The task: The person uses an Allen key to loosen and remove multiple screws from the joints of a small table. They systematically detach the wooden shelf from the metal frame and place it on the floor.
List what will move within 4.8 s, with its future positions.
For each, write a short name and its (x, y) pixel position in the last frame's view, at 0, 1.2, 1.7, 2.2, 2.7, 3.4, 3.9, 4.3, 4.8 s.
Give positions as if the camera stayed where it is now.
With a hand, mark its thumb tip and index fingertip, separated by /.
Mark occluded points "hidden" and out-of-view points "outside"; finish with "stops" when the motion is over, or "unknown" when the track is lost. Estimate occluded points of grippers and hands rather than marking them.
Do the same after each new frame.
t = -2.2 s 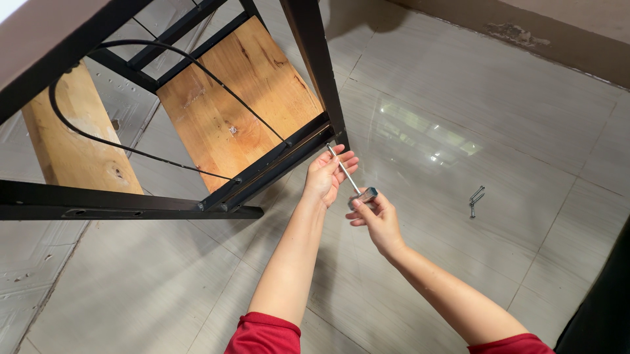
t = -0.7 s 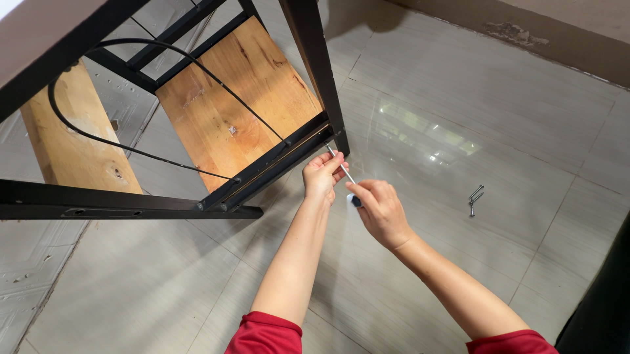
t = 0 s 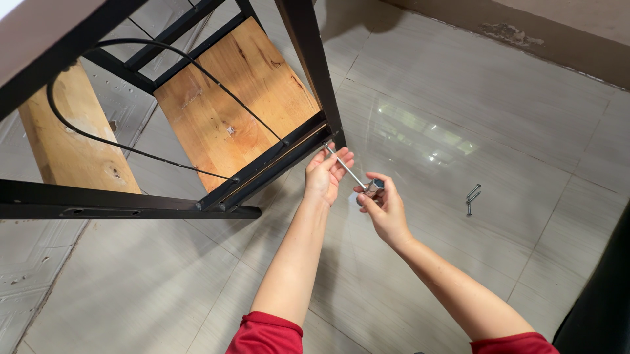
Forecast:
metal T-handle socket wrench: (358, 180) (370, 183) (373, 182) (428, 174) (528, 197) (502, 190) (378, 94) (335, 99) (342, 136)
white-topped table with black metal frame: (146, 79) (146, 79) (146, 79) (146, 79) (146, 79) (146, 79) (157, 72) (186, 86) (208, 88)
square wooden shelf: (237, 106) (237, 106) (237, 106) (237, 106) (237, 106) (237, 106) (244, 111) (255, 122) (268, 139)
long metal screw: (326, 146) (327, 145) (326, 144) (374, 179) (466, 201) (460, 203) stops
left hand: (332, 154)/(334, 147) (320, 144)/(329, 145) (325, 146)/(336, 143) (372, 188)/(376, 188) (454, 210)/(446, 210) (382, 184)/(373, 177) (204, 221)/(202, 208) (212, 206)/(216, 190) (198, 204)/(209, 190)
right hand: (359, 195)/(366, 175) (377, 198)/(379, 189) (381, 197)/(383, 189) (428, 188)/(434, 181) (522, 208)/(533, 204) (484, 203)/(488, 201) (356, 107)/(359, 107) (326, 112)/(341, 111) (338, 149)/(342, 149)

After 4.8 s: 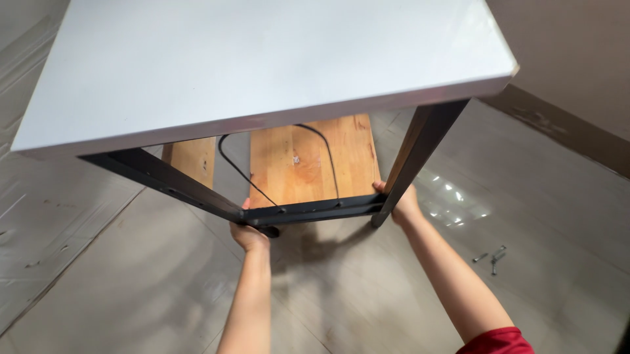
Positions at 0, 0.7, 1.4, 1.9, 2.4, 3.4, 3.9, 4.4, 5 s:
metal T-handle socket wrench: (385, 172) (387, 220) (474, 67) (460, 112) (386, 220) (431, 163) (424, 72) (431, 136) (543, 131)
white-topped table with black metal frame: (276, 108) (289, 104) (285, 106) (274, 78) (274, 56) (252, 75) (265, 96) (268, 84) (253, 71)
square wooden shelf: (313, 162) (309, 182) (375, 172) (315, 147) (302, 153) (276, 166) (335, 178) (304, 154) (295, 150)
left hand: (234, 211)/(244, 199) (273, 215)/(274, 211) (357, 234)/(338, 222) (283, 232)/(274, 214) (228, 192)/(228, 177) (333, 252)/(281, 228) (345, 236)/(322, 225) (290, 239)/(282, 229) (289, 254)/(247, 246)
right hand: (378, 182)/(381, 183) (366, 223)/(370, 226) (439, 77)/(451, 61) (424, 128)/(441, 117) (364, 212)/(389, 205) (397, 168)/(410, 148) (395, 93)/(409, 82) (393, 145)/(416, 136) (493, 153)/(537, 103)

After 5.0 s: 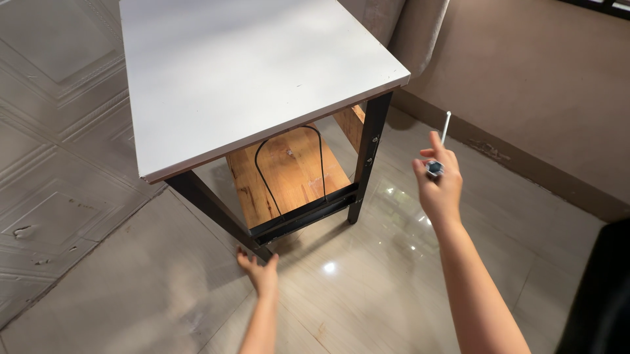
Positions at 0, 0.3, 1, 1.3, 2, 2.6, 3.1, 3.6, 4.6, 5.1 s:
metal T-handle socket wrench: (439, 153) (437, 197) (371, 252) (371, 247) (368, 239) stops
white-topped table with black metal frame: (266, 113) (277, 121) stops
left hand: (277, 257)/(242, 249) (327, 258)/(315, 246) (296, 220)/(295, 214) stops
right hand: (415, 166)/(434, 138) (428, 198)/(424, 179) (375, 253)/(370, 244) (376, 246)/(372, 241) (372, 239)/(368, 235) (371, 236)/(368, 232) (371, 238)/(368, 234) (374, 238)/(371, 235) (371, 241)/(367, 232) (369, 238)/(365, 231)

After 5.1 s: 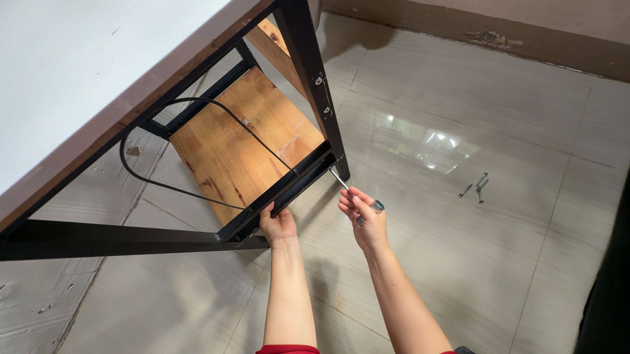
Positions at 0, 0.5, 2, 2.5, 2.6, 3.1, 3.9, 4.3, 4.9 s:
left hand: (271, 201)/(267, 196) (271, 203)/(266, 196) (206, 186)/(215, 188) (207, 185)/(215, 186) (206, 186)/(214, 187) (206, 186)/(216, 190) (344, 179)/(344, 185) (343, 175)/(341, 182) (339, 179)/(343, 175)
right hand: (355, 197)/(350, 189) (354, 199)/(349, 189) (354, 199)/(351, 189) (365, 192)/(368, 167) (358, 195)/(385, 170) (366, 198)/(371, 180) (359, 200)/(358, 196) (394, 191)/(401, 183) (361, 207)/(352, 202)

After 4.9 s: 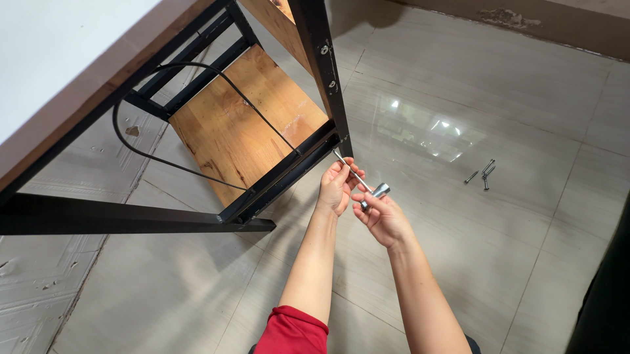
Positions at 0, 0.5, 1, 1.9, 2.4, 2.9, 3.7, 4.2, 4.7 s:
metal T-handle socket wrench: (363, 184) (363, 185) (362, 185) (340, 215) (334, 220) (338, 221) (339, 221) (343, 217) (391, 224)
long metal screw: (336, 150) (336, 152) (334, 154) (335, 151) (334, 149) (337, 150) (335, 149) (344, 153) (447, 186)
left hand: (347, 163)/(352, 159) (350, 164)/(351, 165) (346, 164)/(351, 158) (332, 196)/(335, 186) (325, 204)/(327, 193) (327, 201)/(330, 192) (328, 201)/(330, 192) (332, 198)/(334, 190) (384, 201)/(387, 193)
right hand: (369, 193)/(360, 188) (386, 193)/(399, 171) (377, 189)/(368, 181) (347, 155)/(339, 165) (339, 145)/(334, 153) (347, 146)/(344, 150) (340, 145)/(339, 147) (347, 162)/(349, 162) (435, 192)/(438, 193)

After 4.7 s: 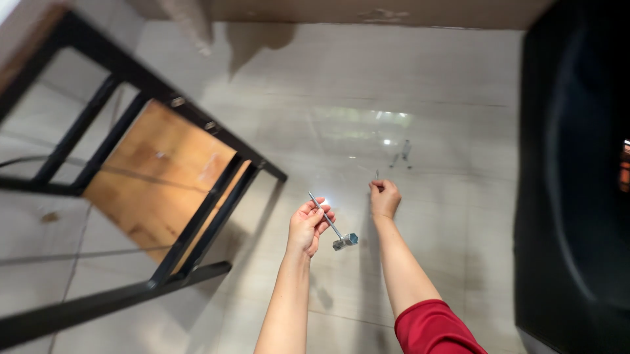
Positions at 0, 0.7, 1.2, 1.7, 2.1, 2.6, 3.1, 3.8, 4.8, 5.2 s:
metal T-handle socket wrench: (334, 228) (335, 220) (260, 267) (248, 277) (249, 275) (248, 281) (251, 276) (238, 277) (249, 259) (247, 263)
square wooden shelf: (160, 177) (160, 177) (160, 177) (160, 177) (160, 177) (160, 177) (160, 177) (160, 177) (147, 189) (155, 199)
long metal screw: (377, 176) (394, 164) stops
left hand: (321, 209)/(323, 200) (319, 203)/(319, 195) (247, 252)/(243, 250) (235, 259)/(233, 259) (236, 258)/(233, 258) (233, 257)/(229, 262) (232, 258)/(229, 259) (157, 237)/(175, 229) (165, 227)/(161, 224) (170, 224)/(163, 226)
right hand: (371, 183)/(374, 184) (330, 188)/(331, 195) (256, 271)/(262, 281) (247, 277)/(251, 286) (248, 275)/(253, 285) (262, 257)/(238, 289) (249, 286)/(245, 286) (256, 283)/(248, 282) (244, 273)/(262, 238) (254, 270)/(256, 265)

